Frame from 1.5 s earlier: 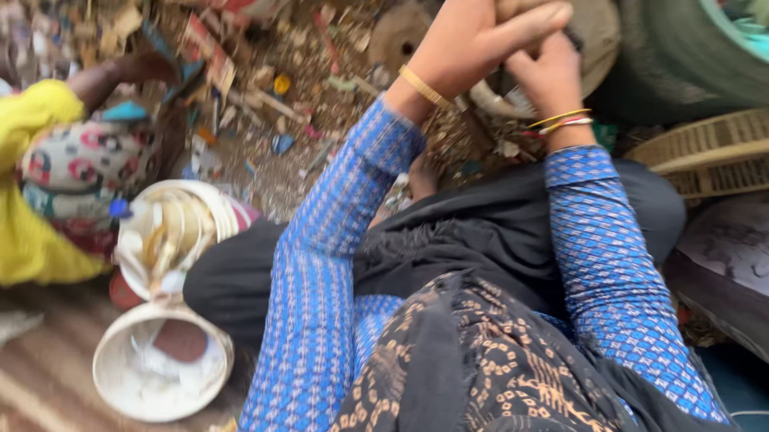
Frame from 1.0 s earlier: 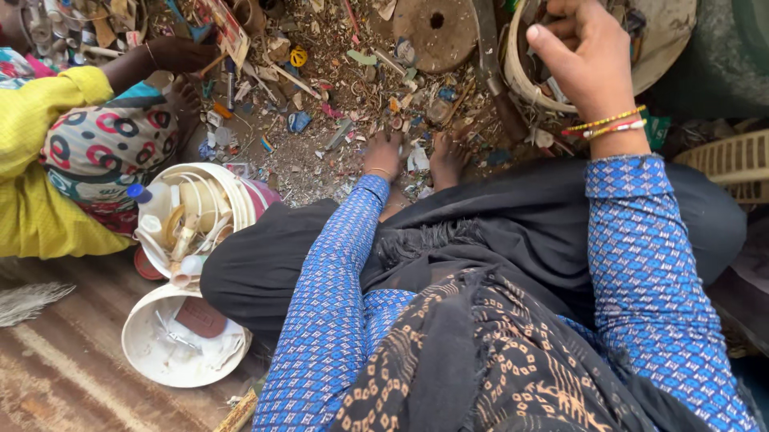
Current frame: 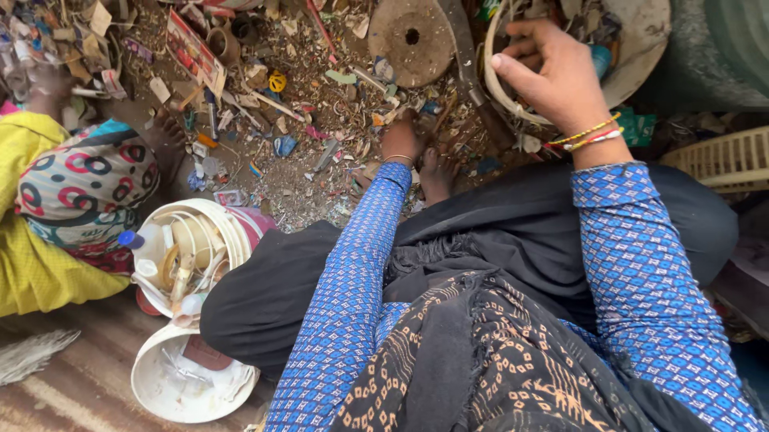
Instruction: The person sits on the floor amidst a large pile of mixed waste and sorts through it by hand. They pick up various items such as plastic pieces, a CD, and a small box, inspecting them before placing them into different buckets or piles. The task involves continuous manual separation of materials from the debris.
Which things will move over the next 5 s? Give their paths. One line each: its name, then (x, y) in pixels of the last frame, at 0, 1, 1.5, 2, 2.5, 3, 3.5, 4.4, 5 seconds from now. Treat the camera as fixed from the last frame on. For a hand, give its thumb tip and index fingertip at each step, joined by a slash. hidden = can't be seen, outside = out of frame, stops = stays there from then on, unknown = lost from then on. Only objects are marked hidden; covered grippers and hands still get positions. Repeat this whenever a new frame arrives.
small round metal fitting: hidden hidden hidden hidden (394, 126) (426, 150) hidden hidden hidden
left hand: (428, 130)/(413, 118) (406, 88)/(402, 83) (411, 95)/(409, 89) (410, 147)/(400, 133) (379, 116)/(402, 102) (425, 167)/(434, 138) outside (357, 80)/(354, 70) (366, 66)/(365, 59)
right hand: (498, 63)/(514, 31) outside outside (542, 24)/outside (528, 63)/(539, 33) (530, 56)/(544, 27) outside outside (519, 1)/outside

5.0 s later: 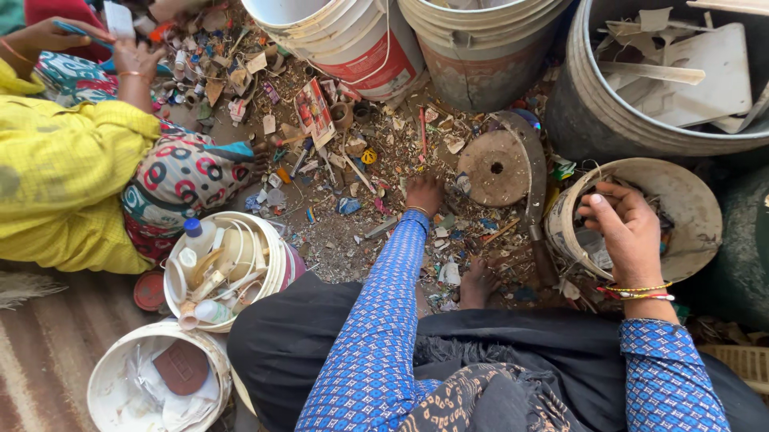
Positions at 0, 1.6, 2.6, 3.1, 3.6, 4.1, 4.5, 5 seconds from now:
left hand: (437, 189)/(437, 184) (429, 208)/(432, 205) (373, 227)/(370, 220) (392, 230)/(385, 221) (417, 235)/(423, 215) (421, 255)/(421, 242) (431, 259)/(435, 229) (472, 216)/(474, 205)
right hand: (597, 200)/(597, 189) outside (627, 208)/(623, 199) (607, 202)/(601, 197) (604, 202)/(594, 201) (608, 203)/(600, 199) (605, 203)/(596, 200) (534, 237)/(541, 211)

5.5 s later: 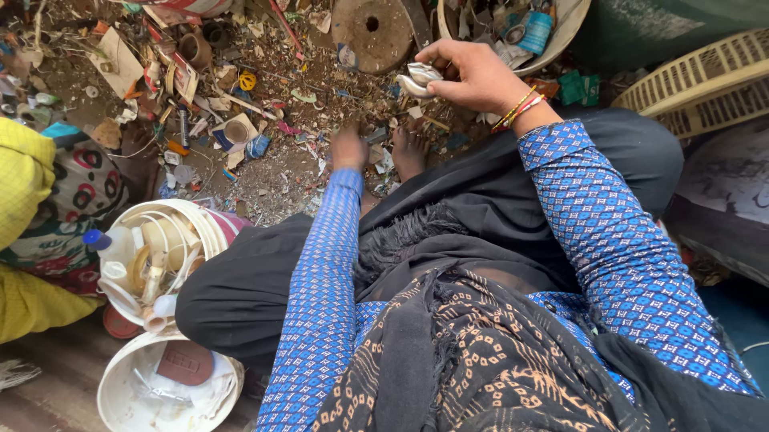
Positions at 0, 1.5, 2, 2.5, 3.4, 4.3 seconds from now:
short flat grey bar: (376, 136) (460, 55) hidden hidden hidden hidden
left hand: (366, 138)/(357, 120) (423, 61)/(432, 50) (351, 64)/(352, 52) (384, 165)/(380, 154) (365, 124)/(359, 104) (401, 79)/(401, 57)
right hand: (432, 90)/(422, 57) (518, 60)/(517, 36) outside outside (488, 3)/outside (423, 52)/(409, 32)

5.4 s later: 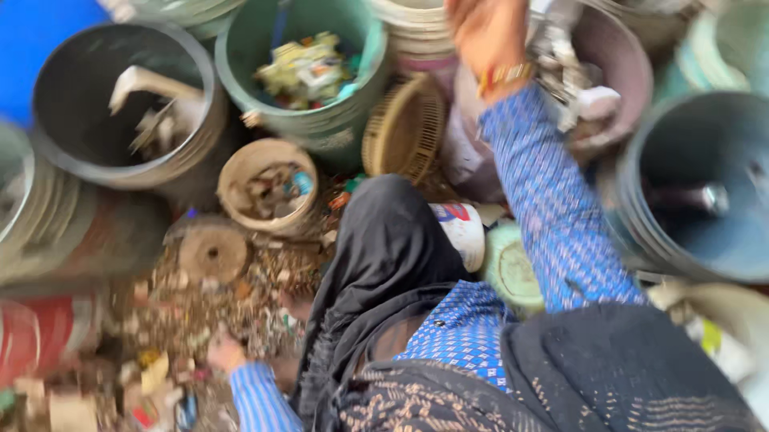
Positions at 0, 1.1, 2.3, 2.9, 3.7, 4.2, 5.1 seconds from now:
flat red printed box: (72, 419) (72, 419) (72, 419) (72, 419) (72, 419) (80, 411) (218, 316)
square beige card: outside outside outside outside outside outside (214, 348)
left hand: (219, 320)/(222, 329) (288, 327)/(270, 322) (306, 342)/(301, 324) (272, 228)/(242, 223) (115, 398)/outside (139, 429)/outside (212, 384)/(210, 384)
right hand: outside (254, 223)/(249, 219) (254, 203)/(251, 201) (274, 192)/(270, 180) (260, 275)/(254, 244) (251, 270)/(241, 242) (261, 278)/(248, 258)

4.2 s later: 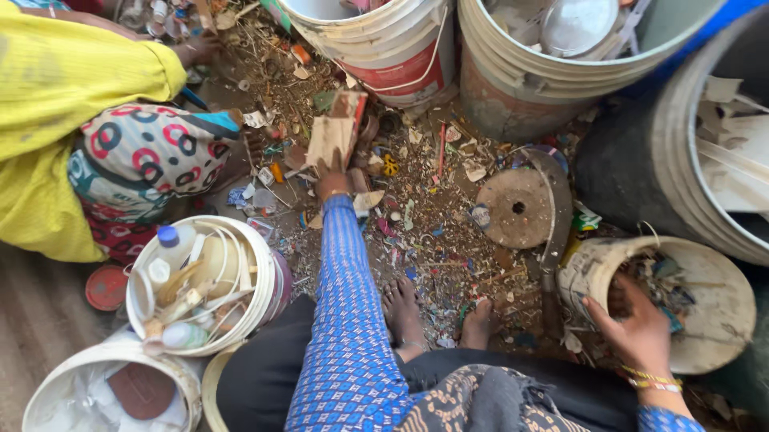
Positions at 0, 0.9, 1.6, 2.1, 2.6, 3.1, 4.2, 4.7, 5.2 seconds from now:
flat red printed box: (350, 118) (491, 257) stops
square beige card: (329, 140) (431, 245) stops
pale plastic strip: hidden hidden (537, 335) (662, 266) outside hidden hidden hidden hidden
long curved translucent strap: hidden hidden (520, 277) (541, 315) (561, 351) (529, 420) outside hidden hidden
left hand: (343, 174)/(333, 145) (414, 252)/(411, 246) (505, 262)/(513, 262) (376, 228)/(383, 230) (461, 222)/(484, 236) (534, 286)/(529, 310) (592, 332)/(605, 305) (529, 276)/(535, 265) (422, 251)/(414, 230)
right hand: (586, 302)/(614, 274) (617, 359)/(638, 333) (546, 395)/(544, 380) (670, 401)/(659, 388) (631, 399)/(605, 380) outside/(681, 359) outside unknown

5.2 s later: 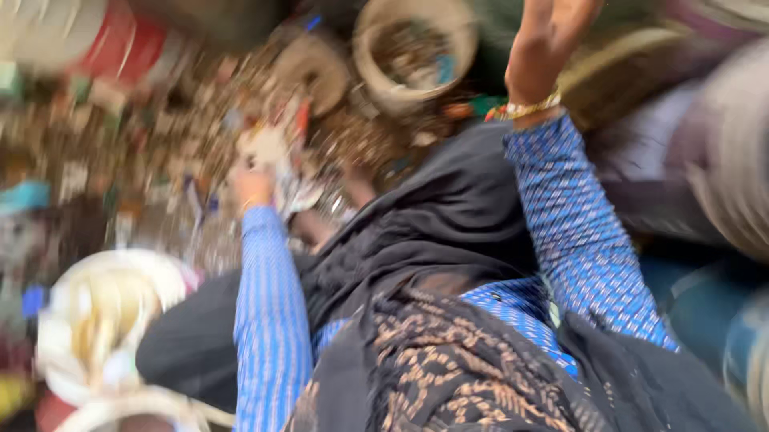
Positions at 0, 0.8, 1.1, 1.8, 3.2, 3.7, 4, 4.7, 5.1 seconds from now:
flat red printed box: (300, 111) (300, 111) (300, 111) (300, 111) (300, 111) (300, 111) (300, 111) (311, 105) (386, 91)
cream plastic shard: hidden (297, 168) (295, 176) (345, 126) (693, 9) hidden hidden hidden hidden
left hand: (268, 161)/(252, 152) (270, 193)/(260, 187) (291, 181)/(281, 163) (340, 137)/(339, 130) (330, 123)/(319, 117) (329, 126)/(321, 108) (323, 151)/(311, 131) (299, 112)/(293, 102) (380, 92)/(387, 83)
right hand: (465, 2)/outside (368, 84)/(362, 62) (365, 88)/(359, 68) (363, 128)/(352, 102) (741, 36)/(728, 35) outside outside (396, 115)/(394, 79) (389, 90)/(389, 55)

